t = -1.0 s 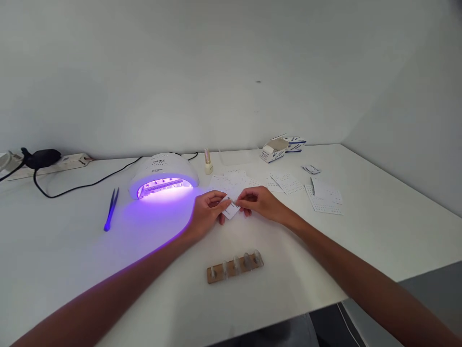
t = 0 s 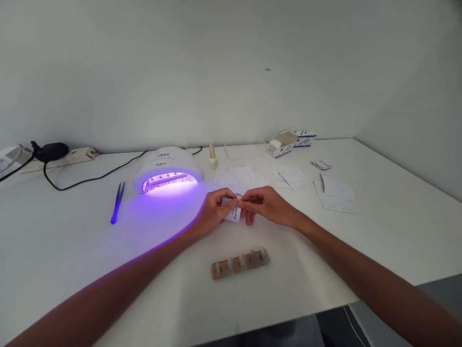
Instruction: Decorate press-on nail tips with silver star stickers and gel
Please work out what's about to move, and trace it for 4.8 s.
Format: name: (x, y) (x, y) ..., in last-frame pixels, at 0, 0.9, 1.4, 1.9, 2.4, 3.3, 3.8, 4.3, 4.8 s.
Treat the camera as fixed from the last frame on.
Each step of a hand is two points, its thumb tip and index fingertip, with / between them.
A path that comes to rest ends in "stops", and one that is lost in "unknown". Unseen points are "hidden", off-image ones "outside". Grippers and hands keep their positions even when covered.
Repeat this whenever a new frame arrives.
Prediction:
white alcohol pad sachet: (233, 210) (228, 220) (228, 221) (230, 205) (228, 200) (232, 211) (232, 217) stops
left hand: (241, 199)/(238, 205) (241, 206)/(236, 214) (244, 208)/(236, 215) (235, 192)/(234, 199) (226, 188)/(231, 194) (240, 201)/(238, 209) (240, 205)/(237, 215) stops
right hand: (240, 205)/(242, 210) (236, 210)/(245, 221) (241, 215)/(253, 226) (239, 201)/(241, 210) (240, 201)/(240, 206) (239, 208)/(243, 214) (238, 211)/(242, 219) (236, 213)/(246, 222) (238, 211)/(243, 220)

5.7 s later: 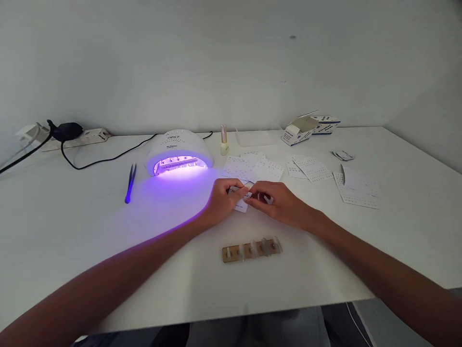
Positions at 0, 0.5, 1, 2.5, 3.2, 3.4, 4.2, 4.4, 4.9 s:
white alcohol pad sachet: (240, 201) (243, 204) (239, 198) (233, 181) (236, 181) (236, 181) (243, 180) (244, 181) (246, 185)
torn sachet strip: hidden hidden hidden (266, 171) (332, 157) (345, 154) hidden hidden hidden
left hand: (249, 188)/(247, 197) (252, 190)/(250, 199) (249, 184)/(243, 195) (244, 176)/(235, 188) (247, 178)/(236, 189) (247, 179)/(236, 190) (247, 178)/(243, 178) (245, 178)/(244, 179) (243, 179)/(241, 181)
right hand: (248, 199)/(252, 204) (252, 200)/(259, 206) (254, 199)/(256, 209) (274, 172)/(273, 177) unknown

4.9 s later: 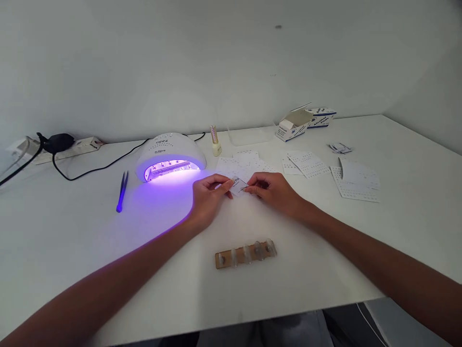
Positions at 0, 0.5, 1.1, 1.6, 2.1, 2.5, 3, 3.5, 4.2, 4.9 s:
right hand: (244, 188)/(248, 192) (246, 188)/(249, 192) (246, 186)/(249, 191) (244, 188)/(250, 192) (246, 187)/(250, 191) (249, 177)/(252, 179) (249, 181)/(250, 185) (249, 180)/(252, 185) (250, 183)/(250, 188) (251, 184)/(247, 182)

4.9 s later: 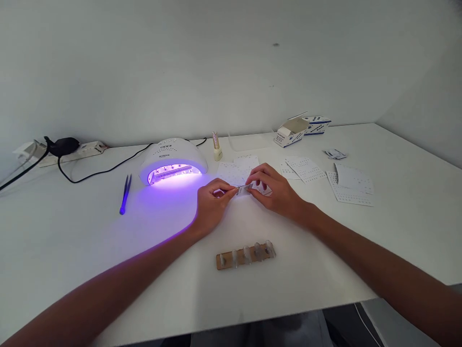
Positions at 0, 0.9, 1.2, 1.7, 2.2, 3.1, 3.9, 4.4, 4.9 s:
white alcohol pad sachet: (243, 191) (242, 192) (242, 191) (242, 193) (240, 199) (240, 201) (242, 203) (247, 196) (250, 196)
left hand: (238, 189)/(236, 191) (239, 189)/(237, 191) (242, 193)/(241, 194) (245, 200)/(245, 182) (245, 209)/(252, 188) (246, 215)/(252, 193) (247, 216)/(252, 192) (245, 202)/(245, 198) (246, 200)/(244, 200)
right hand: (251, 188)/(248, 186) (252, 190)/(245, 187) (251, 192)/(249, 191) (254, 189)/(252, 195) (252, 193)/(252, 198) (250, 205)/(248, 202) (250, 204)/(250, 208) (253, 195)/(255, 191) (250, 190)/(252, 190)

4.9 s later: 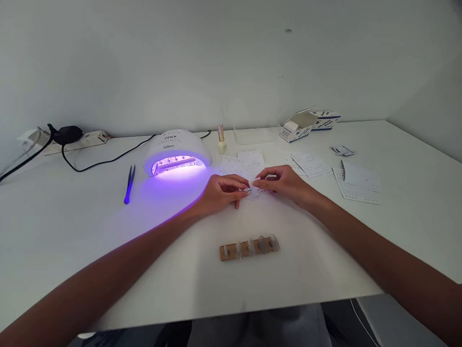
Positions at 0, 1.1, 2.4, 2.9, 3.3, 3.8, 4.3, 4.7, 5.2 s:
white alcohol pad sachet: (256, 188) (354, 130) (344, 150) stops
small white wipe: (247, 191) (246, 183) (238, 180) (239, 180) (239, 180) (234, 180) stops
pile of white sticker sheets: (246, 163) (246, 163) (246, 163) (246, 163) (246, 163) (249, 171) (256, 171) (275, 164) (284, 164)
left hand: (251, 193)/(248, 193) (243, 183)/(246, 182) (239, 178)/(236, 168) (239, 179)/(234, 178) (240, 180)/(234, 179) (237, 179)/(231, 179) stops
right hand: (255, 183)/(256, 183) (358, 129)/(362, 128) (299, 217)/(294, 212) (272, 251)/(275, 242) (277, 252)/(277, 244) (246, 183)/(239, 170) (249, 182)/(241, 169) (274, 172)/(263, 161) (277, 184)/(266, 177)

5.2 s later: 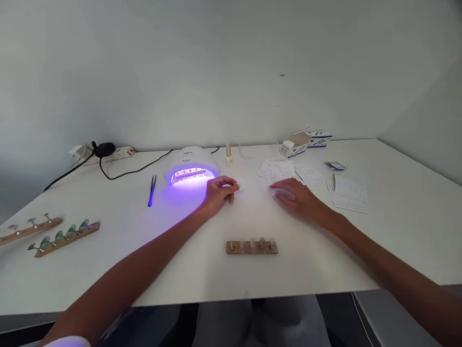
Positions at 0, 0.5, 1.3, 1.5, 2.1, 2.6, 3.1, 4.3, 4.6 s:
small white wipe: (240, 189) (242, 190) (241, 188) (238, 184) (246, 189) stops
clear nail tip on a small stand: (273, 245) (271, 244) (271, 230) (261, 198) (249, 194) stops
left hand: (242, 188)/(236, 186) (242, 189)/(237, 186) (242, 188)/(238, 184) (239, 184)/(238, 182) (245, 191)/(251, 189) stops
right hand: (276, 194)/(268, 188) (274, 252)/(273, 241) (268, 234)/(270, 231) (259, 201)/(261, 201) (252, 197)/(251, 196) stops

